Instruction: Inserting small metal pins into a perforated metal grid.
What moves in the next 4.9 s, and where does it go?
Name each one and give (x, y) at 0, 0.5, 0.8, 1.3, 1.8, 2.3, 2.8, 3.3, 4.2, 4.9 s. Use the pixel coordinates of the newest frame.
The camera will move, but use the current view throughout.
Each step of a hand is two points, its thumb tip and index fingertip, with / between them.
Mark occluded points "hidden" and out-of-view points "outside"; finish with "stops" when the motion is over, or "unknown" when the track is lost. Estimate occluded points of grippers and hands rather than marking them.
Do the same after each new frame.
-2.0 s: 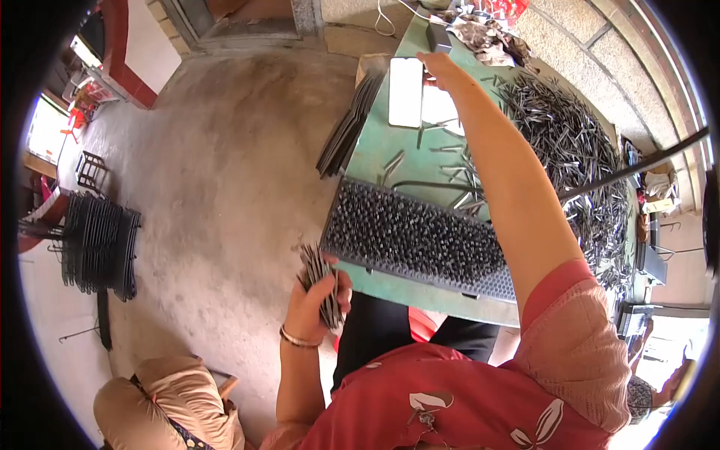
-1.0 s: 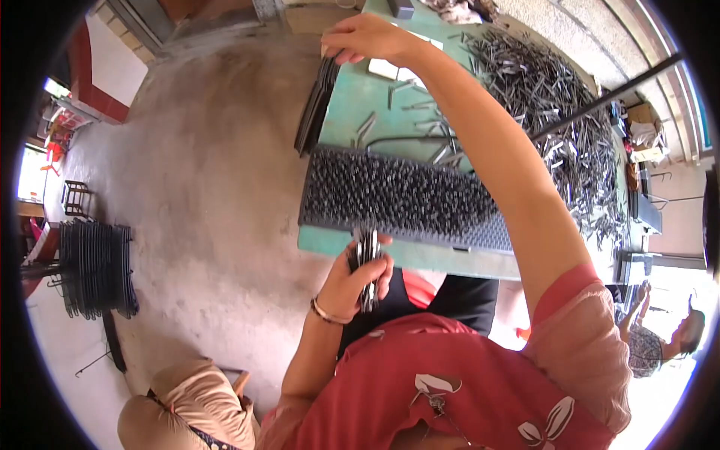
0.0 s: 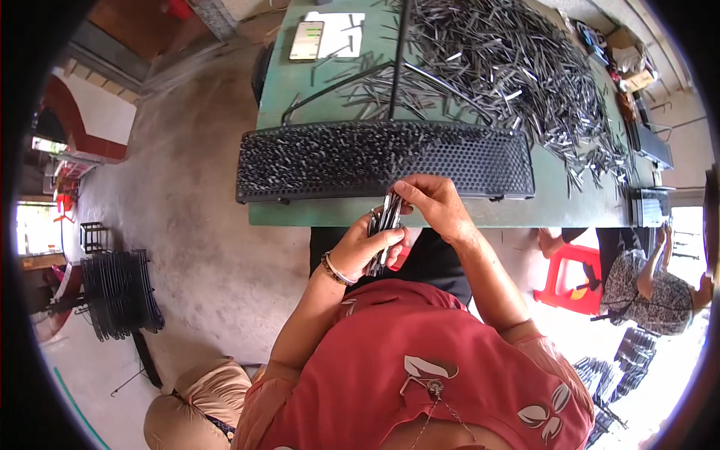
bundle of metal pins: (381, 234) (405, 232) (416, 217) (419, 223) (408, 216) (401, 214) (417, 229) (426, 227) stops
left hand: (401, 231)/(409, 214) (423, 232)/(429, 216) (433, 211)/(440, 202) (432, 216)/(439, 211) (423, 210)/(431, 205) (415, 210)/(421, 204) (434, 226)/(438, 220) (443, 224)/(449, 212) stops
right hand: (400, 185)/(392, 192) (429, 188)/(420, 190) (467, 143)/(468, 133) (450, 143)/(451, 132) (539, 158)/(543, 158) (518, 163)/(519, 159) (448, 190)/(435, 188) (460, 175)/(453, 173) (447, 145)/(445, 135) (443, 149)/(443, 140)

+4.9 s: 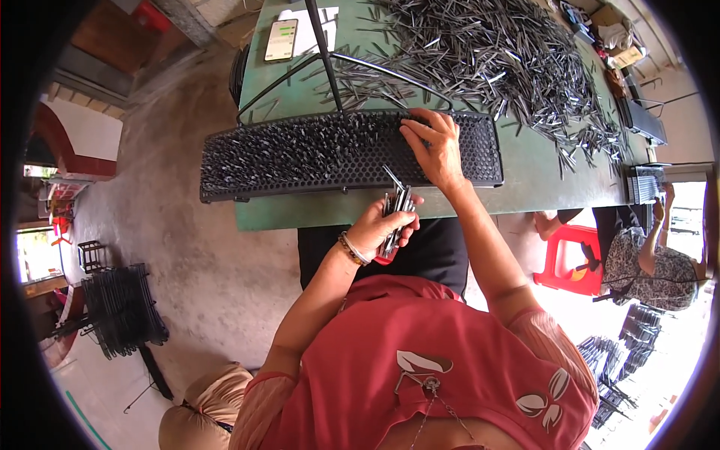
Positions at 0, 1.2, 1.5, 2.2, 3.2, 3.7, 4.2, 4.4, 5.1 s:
bundle of metal pins: (395, 219) (396, 219) (396, 215) (385, 219) (377, 212) (382, 215) stops
left hand: (411, 213)/(419, 204) (414, 211)/(421, 202) (410, 208)/(418, 202) (398, 214)/(409, 202) (379, 195)/(392, 193) (392, 202)/(397, 200) (393, 209)/(401, 201) (392, 208)/(398, 202) (398, 202)/(405, 196)
right hand: (407, 133)/(407, 124) (411, 137)/(411, 120) (406, 141)/(403, 128) (386, 136)/(381, 122) (399, 175)/(394, 179) (413, 124)/(411, 119) (387, 141)/(384, 128) (399, 155)/(400, 146) (416, 121)/(415, 119)

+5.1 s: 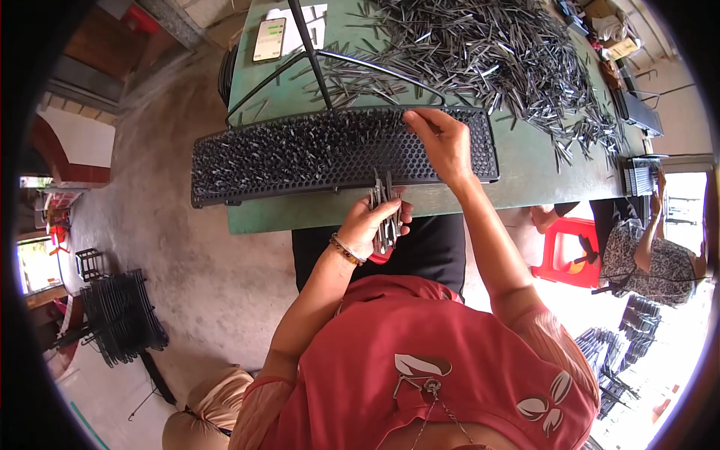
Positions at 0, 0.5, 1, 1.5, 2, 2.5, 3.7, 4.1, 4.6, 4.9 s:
bundle of metal pins: (384, 215) (381, 216) (382, 213) (388, 216) (387, 218) (379, 212) (380, 222) (372, 225) (349, 237) (329, 247)
left hand: (395, 201)/(401, 194) (390, 206)/(396, 197) (394, 206)/(399, 195) (401, 204)/(407, 196) (394, 205)/(404, 199) (389, 202)/(398, 190) (388, 207)/(398, 198) (383, 212)/(393, 210) (357, 226)/(366, 200) (334, 236)/(345, 212)
right hand: (411, 118)/(410, 115) (398, 124)/(397, 114) (391, 137)/(391, 125) (413, 129)/(411, 126) (406, 129)/(407, 115) (394, 161)/(395, 154) (375, 132)/(374, 124) (332, 156)/(316, 128) unknown

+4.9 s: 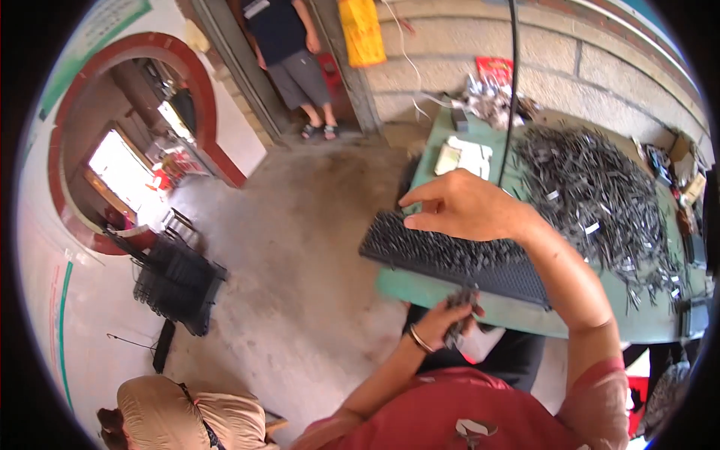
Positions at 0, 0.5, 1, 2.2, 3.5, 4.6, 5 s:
bundle of metal pins: (459, 315) (481, 306) (488, 316) (493, 317) (502, 329) (503, 315) (504, 315)
left hand: (469, 307)/(479, 296) (491, 299)/(500, 291) (498, 308)/(506, 306) (505, 305)/(513, 304) (516, 322)/(518, 328) (513, 307)/(520, 309) (514, 307)/(521, 309)
right hand: (413, 220)/(410, 199) (492, 271)/(489, 287) (527, 262)/(521, 260) (516, 263)/(517, 254) (528, 297)/(522, 301) (537, 258)/(540, 251) (534, 258)/(537, 249)

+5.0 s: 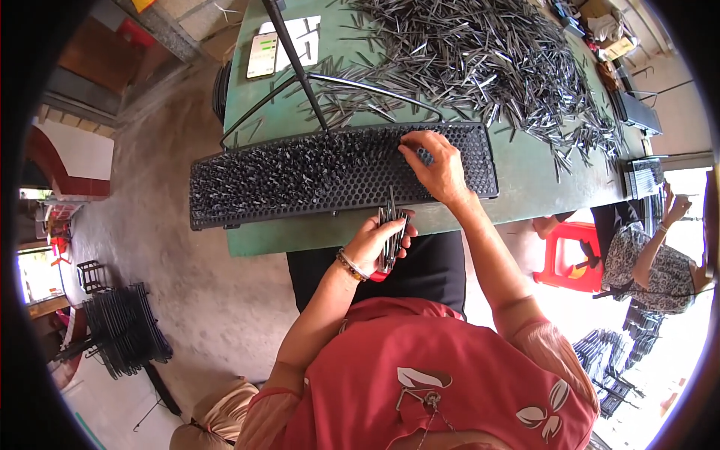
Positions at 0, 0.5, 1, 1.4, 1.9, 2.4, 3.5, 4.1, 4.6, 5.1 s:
bundle of metal pins: (390, 234) (391, 235) (391, 236) (391, 237) (397, 236) (385, 240) (374, 261) (392, 237) (392, 237) (406, 233)
left hand: (400, 220)/(411, 217) (401, 220)/(411, 215) (398, 218)/(408, 215) (398, 220)/(411, 216) (408, 221)/(419, 214) (403, 229)/(408, 219) (387, 243)/(395, 235) (405, 225)/(413, 219) (403, 216)/(414, 215) (421, 215)/(427, 213)
right hand: (407, 149)/(408, 136) (413, 144)/(413, 128) (411, 145)/(412, 130) (411, 147)/(412, 135) (405, 189)/(403, 184) (429, 130)/(431, 122) (420, 172)/(419, 159) (427, 130)/(428, 121) (422, 142)/(423, 130) (441, 140)/(437, 135)

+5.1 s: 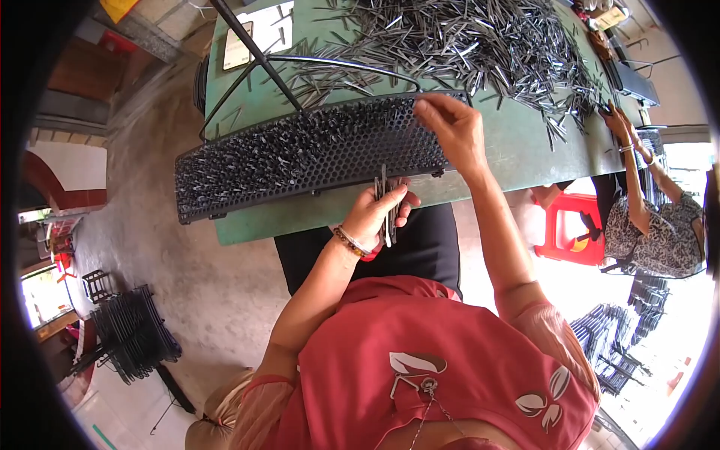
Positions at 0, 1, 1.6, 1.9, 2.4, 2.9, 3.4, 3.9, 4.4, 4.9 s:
bundle of metal pins: (388, 208) (395, 211) (403, 206) (404, 208) (404, 212) (405, 212) (409, 205) (414, 202) (411, 204) (408, 199)
left hand: (402, 188)/(409, 186) (409, 202)/(418, 197) (420, 192)/(426, 188) (418, 196)/(425, 192) (419, 198)/(427, 194) (419, 197)/(428, 193) (425, 196)/(434, 190) (430, 185)/(437, 187) (424, 193)/(430, 190) (425, 188)/(425, 181)
right hand: (418, 109)/(414, 105) (404, 169)/(406, 176) (439, 83)/(438, 83) (429, 87)/(430, 81) (422, 93)/(421, 87) (419, 108)/(418, 97) (411, 164)/(409, 168) (444, 89)/(445, 78) (437, 97)/(439, 87) (430, 151)/(433, 148)

